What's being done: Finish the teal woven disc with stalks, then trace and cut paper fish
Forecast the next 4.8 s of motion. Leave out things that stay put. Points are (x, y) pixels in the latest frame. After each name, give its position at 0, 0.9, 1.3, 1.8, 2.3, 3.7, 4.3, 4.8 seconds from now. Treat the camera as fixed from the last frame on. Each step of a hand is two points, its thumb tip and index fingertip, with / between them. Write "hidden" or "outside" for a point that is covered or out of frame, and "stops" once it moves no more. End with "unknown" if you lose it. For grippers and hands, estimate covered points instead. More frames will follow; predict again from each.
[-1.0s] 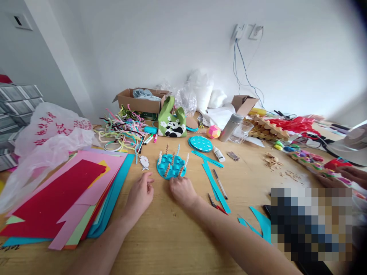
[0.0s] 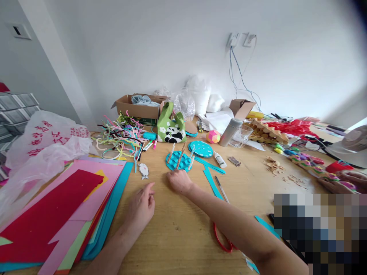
teal woven disc with stalks: (179, 161) (172, 159) (171, 157) (170, 152) stops
short teal paper strip: (210, 166) (210, 166) (210, 166) (210, 166) (204, 161) (209, 161) stops
long teal paper strip: (212, 183) (212, 183) (212, 183) (212, 183) (212, 183) (232, 192) (226, 200) (224, 195)
right hand: (172, 179)/(171, 180) (181, 166)/(186, 163) (173, 166)/(183, 159) (172, 161)/(181, 155) (216, 167)/(216, 167) (214, 193)/(212, 181) (211, 184)/(211, 177) (209, 178)/(208, 173)

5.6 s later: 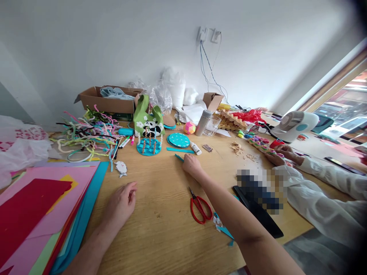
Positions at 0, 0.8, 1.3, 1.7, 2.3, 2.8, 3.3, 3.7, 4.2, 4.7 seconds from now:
pen with dark cap: (192, 166) (192, 166) (192, 166) (196, 169) (201, 174) (169, 173) (126, 151) stops
white paper fish: (122, 167) (122, 167) (122, 167) (122, 167) (122, 167) (122, 167) (122, 167) (122, 167) (121, 164) (138, 178)
right hand: (187, 162)/(185, 161) (172, 146)/(171, 146) (197, 145)/(201, 145) (179, 157)/(183, 156) (199, 176)/(202, 175) (171, 173)/(173, 177) (128, 154)/(130, 152) (123, 153)/(126, 154) (123, 168)/(123, 165) (144, 183)/(137, 173)

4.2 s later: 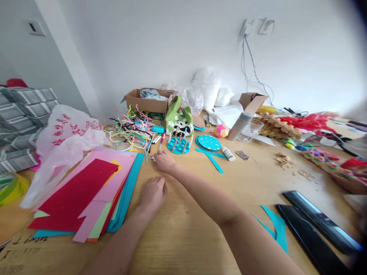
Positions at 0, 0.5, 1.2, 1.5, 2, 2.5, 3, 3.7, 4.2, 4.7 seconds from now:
white paper fish: (154, 158) (169, 173) stops
red-handled scissors: (230, 217) (230, 217) (228, 213) (224, 201) (223, 164) stops
red paper sheet: (79, 189) (79, 189) (79, 189) (79, 189) (79, 189) (79, 189) (83, 183) (70, 162) (135, 179) (183, 228)
left hand: (163, 185)/(167, 181) (167, 185)/(170, 183) (168, 185)/(170, 180) (166, 185)/(170, 180) (165, 186)/(171, 181) (173, 192)/(176, 183) (82, 206)/(87, 188) (47, 171)/(48, 180) (118, 207)/(130, 195) (160, 260)/(163, 221)
right hand: (156, 162)/(155, 159) (175, 179)/(168, 168) (234, 219)/(237, 225) (229, 205)/(233, 214) (221, 161)/(227, 169) (176, 177)/(174, 173) (176, 177)/(175, 174) (177, 177)/(176, 175) (187, 167)/(185, 167) (198, 172)/(197, 171)

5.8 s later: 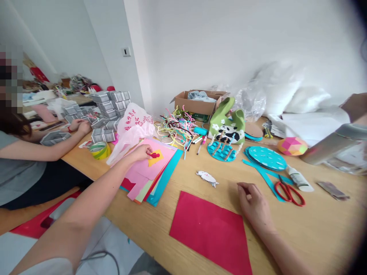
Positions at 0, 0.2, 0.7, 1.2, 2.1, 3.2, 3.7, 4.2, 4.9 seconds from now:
red paper sheet: (212, 231) (212, 231) (212, 231) (212, 231) (212, 231) (212, 231) (210, 229) (212, 233) outside
small red paper scrap: (154, 155) (151, 154) (140, 163) (116, 178) (96, 203) hidden hidden hidden hidden
left hand: (152, 160)/(152, 154) (150, 160)/(151, 153) (142, 164)/(142, 158) (117, 180)/(118, 174) (100, 200)/(102, 195) (118, 192)/(116, 193) (187, 231)/(193, 221) (190, 238)/(195, 220) (213, 234)/(222, 220)
right hand: (239, 188)/(238, 187) (238, 188)/(237, 187) (238, 188)/(236, 187) (238, 189)/(237, 187) (148, 194)/(138, 187) (184, 185)/(178, 168) (230, 231)/(229, 211) (236, 246)/(240, 242) outside

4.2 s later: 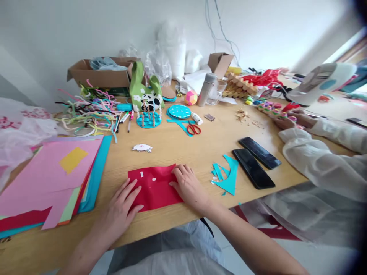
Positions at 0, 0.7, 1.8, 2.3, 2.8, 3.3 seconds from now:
red paper sheet: (155, 187) (194, 186) (171, 190) (144, 185) stops
left hand: (140, 205)/(141, 188) (151, 189)/(155, 174) (119, 177)/(120, 167) (130, 198)/(134, 184) (127, 201)/(130, 186) (73, 170)/(77, 169)
right hand: (171, 182)/(173, 178) (215, 190)/(217, 193) (183, 184)/(181, 186) (156, 179)/(158, 169) (150, 185)/(139, 170) (151, 172)/(145, 165)

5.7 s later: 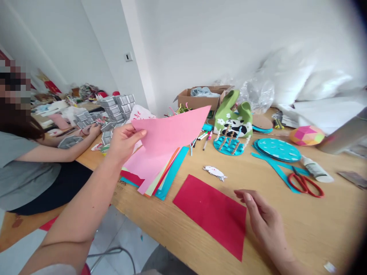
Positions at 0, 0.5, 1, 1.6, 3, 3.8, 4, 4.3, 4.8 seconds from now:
large pink paper sheet: (169, 132) (216, 211) (205, 210) (219, 218) (213, 224) (200, 221) stops
notched pink paper sheet: (148, 163) (148, 163) (148, 163) (148, 163) (149, 155) (140, 148) stops
light green paper sheet: (155, 182) (155, 182) (155, 182) (155, 182) (155, 182) (156, 165) (156, 165) (153, 163) (162, 156)
left hand: (147, 133)/(146, 129) (184, 205)/(185, 204) (176, 198)/(185, 205) (185, 210)/(192, 209) (153, 167)/(160, 158) (134, 157)/(133, 153) (132, 157)/(130, 152) (129, 157)/(127, 152) (129, 158)/(127, 152)
right hand: (245, 196)/(236, 195) (259, 188)/(228, 195) (241, 196)/(236, 186) (252, 191)/(248, 190) (229, 204)/(224, 195) (161, 154)/(171, 145) (162, 155)/(170, 146) (162, 149)/(166, 136) (179, 139)/(179, 134)

